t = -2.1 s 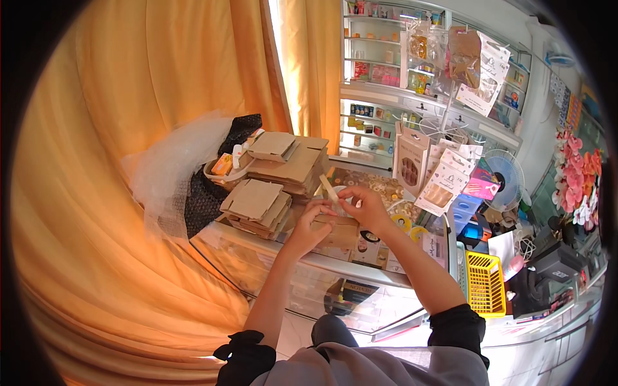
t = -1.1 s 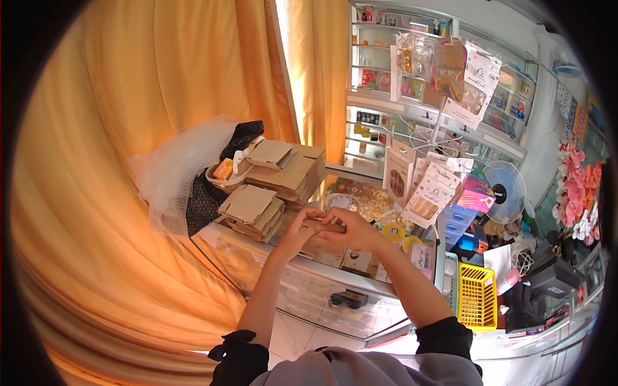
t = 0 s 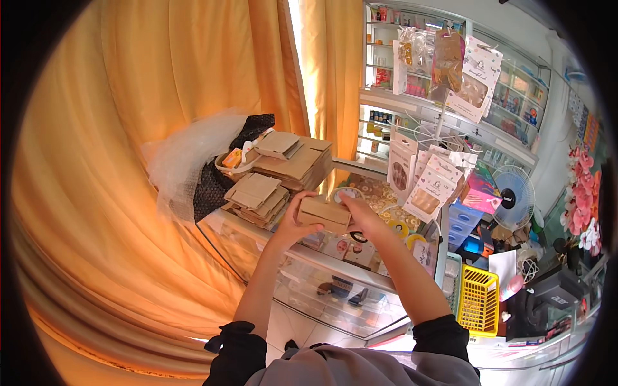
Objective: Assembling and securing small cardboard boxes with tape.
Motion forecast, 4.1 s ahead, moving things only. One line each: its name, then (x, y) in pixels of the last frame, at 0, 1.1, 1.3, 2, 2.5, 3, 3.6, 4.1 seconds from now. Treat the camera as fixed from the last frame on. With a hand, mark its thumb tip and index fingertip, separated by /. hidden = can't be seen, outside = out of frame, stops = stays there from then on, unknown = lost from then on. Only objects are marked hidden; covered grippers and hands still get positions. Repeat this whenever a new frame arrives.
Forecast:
small brown cardboard box: (324, 215) (318, 225) (319, 226) (314, 224) (319, 225) (316, 226) (312, 222) (306, 221)
left hand: (324, 228)/(315, 194) (318, 241)/(300, 198) (319, 242)/(307, 203) (318, 241)/(308, 207) stops
right hand: (338, 193)/(333, 204) (330, 205)/(334, 207) (330, 207)/(333, 206) (326, 233)/(332, 223) (331, 220)/(334, 216) (319, 225)/(307, 217) (323, 229)/(295, 215) (311, 235)/(295, 218)

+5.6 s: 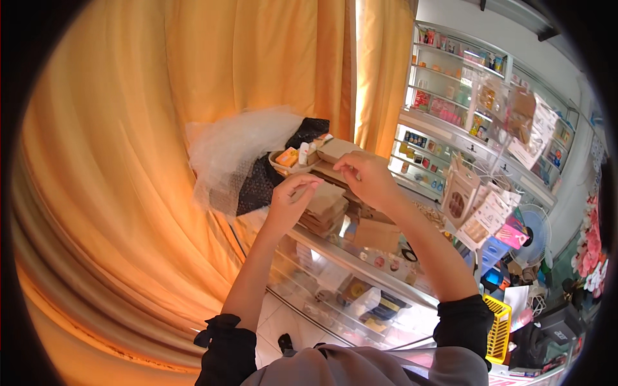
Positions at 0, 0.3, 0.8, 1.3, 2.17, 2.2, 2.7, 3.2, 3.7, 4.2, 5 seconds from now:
small brown cardboard box: (378, 230) (378, 230) (378, 230) (378, 230) (378, 230) (378, 230) (378, 232) (379, 233) (379, 229) (372, 217) (375, 218)
beige cosmetic bottle with white cap: (304, 153) (304, 153) (304, 153) (308, 150) (383, 178) (387, 183) (387, 208) (382, 214) (397, 200) (406, 226) (389, 245)
left hand: (315, 185)/(320, 180) (298, 164)/(304, 158) (308, 170)/(311, 165) (309, 171)/(310, 169) (363, 206)/(363, 179) (367, 214)/(365, 185) (373, 248)/(354, 205) (371, 249)/(363, 212) (370, 246)/(362, 205) (366, 235)/(352, 202) unknown
right hand: (347, 170)/(342, 167) (321, 147)/(320, 146) (317, 152)/(325, 151) (315, 155)/(320, 145) (385, 169)/(385, 156) (388, 177)/(388, 165) (384, 212)/(386, 200) (385, 212)/(377, 208) (404, 189)/(403, 185) (392, 230)/(397, 213) (382, 249)/(376, 235)

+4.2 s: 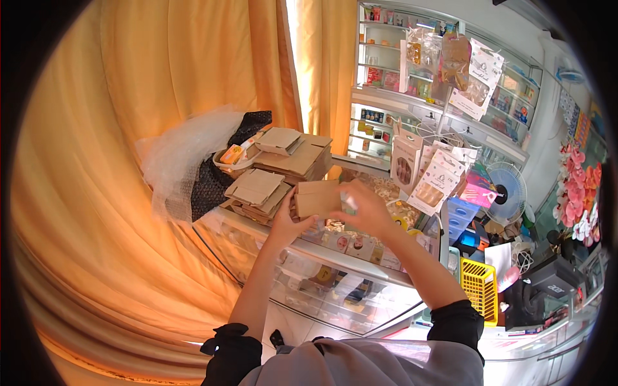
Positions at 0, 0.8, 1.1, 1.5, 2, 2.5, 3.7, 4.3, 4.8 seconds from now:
beige cosmetic bottle with white cap: (349, 202) (336, 224) (336, 225) (335, 227) (333, 230) (333, 226) hidden hidden hidden
right hand: (338, 208)/(340, 190) (334, 229)/(323, 216) (334, 229)/(323, 223) (330, 230)/(325, 226) (327, 233)/(328, 224) (326, 235)/(333, 220) (335, 220)/(328, 216) stops

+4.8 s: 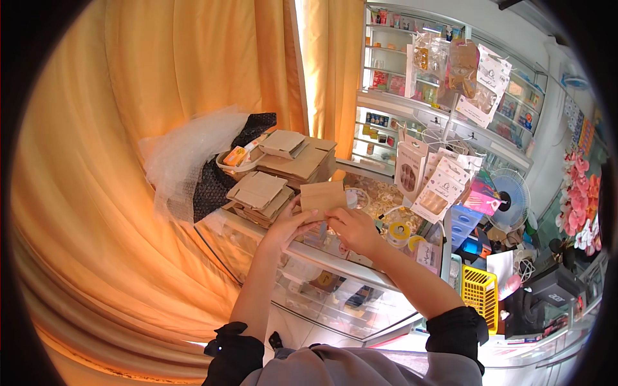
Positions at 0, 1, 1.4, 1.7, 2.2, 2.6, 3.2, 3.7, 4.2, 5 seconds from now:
small brown cardboard box: (323, 199) (321, 201) (322, 201) (325, 202) (323, 203) (325, 204) (336, 201) stops
beige cosmetic bottle with white cap: hidden hidden hidden hidden hidden hidden (346, 229) (361, 222) (353, 186) hidden
left hand: (314, 210)/(308, 198) (313, 216)/(303, 195) (316, 216)/(305, 195) (318, 217)/(308, 197) (315, 217)/(310, 200) (317, 218)/(314, 200) (326, 223)/(318, 187) (325, 224)/(317, 188) (327, 228)/(322, 200) (324, 226)/(320, 201)
right hand: (338, 229)/(332, 224) (336, 229)/(332, 225) (337, 229)/(332, 225) (337, 230)/(333, 225) (335, 232)/(331, 226) (335, 234)/(334, 227) (338, 226)/(342, 222) (348, 224)/(354, 216) (354, 190)/(359, 173) (358, 195)/(364, 182)

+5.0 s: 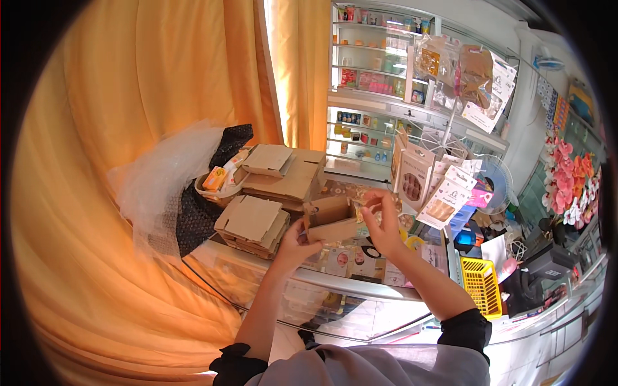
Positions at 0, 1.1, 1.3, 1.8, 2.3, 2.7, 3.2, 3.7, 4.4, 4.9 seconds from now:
small brown cardboard box: (330, 220) (332, 230) (334, 232) (333, 234) (330, 231) (334, 231) (329, 235) stops
left hand: (324, 245)/(314, 219) (325, 253)/(315, 220) (325, 254)/(315, 221) (328, 256)/(317, 221) (329, 253)/(318, 220) (330, 254)/(317, 224) (325, 256)/(310, 224) (324, 256)/(306, 221) (322, 255)/(307, 231) (315, 243)/(307, 236)
right hand: (359, 210)/(363, 195) (341, 222)/(336, 219) (339, 225)/(336, 222) (339, 227)/(341, 222) (343, 224)/(344, 226) (351, 217)/(356, 231) (348, 217)/(346, 227) (355, 238)/(357, 230) (350, 220)/(349, 227) (345, 242)/(350, 226)

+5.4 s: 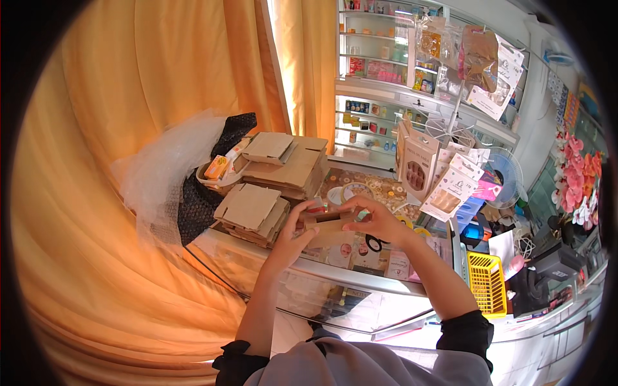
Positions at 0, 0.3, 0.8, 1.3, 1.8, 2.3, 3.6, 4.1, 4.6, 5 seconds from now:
roll of beige tape: (356, 192) (356, 192) (354, 201) (341, 184) (324, 207) (331, 213) (353, 194) (352, 193) (345, 190) (345, 193)
left hand: (317, 230)/(313, 206) (317, 232)/(324, 223) (322, 222)/(325, 223) (321, 222)/(325, 223) (320, 222)/(323, 219) (319, 222)/(327, 216) stops
right hand: (345, 231)/(341, 210) (346, 228)/(341, 220) (367, 210)/(363, 205) (348, 212)/(349, 204) (336, 235)/(336, 226) (336, 231)/(337, 226) (354, 214)/(347, 210) (356, 210)/(345, 210) (356, 206)/(349, 201) (355, 209)/(352, 207)

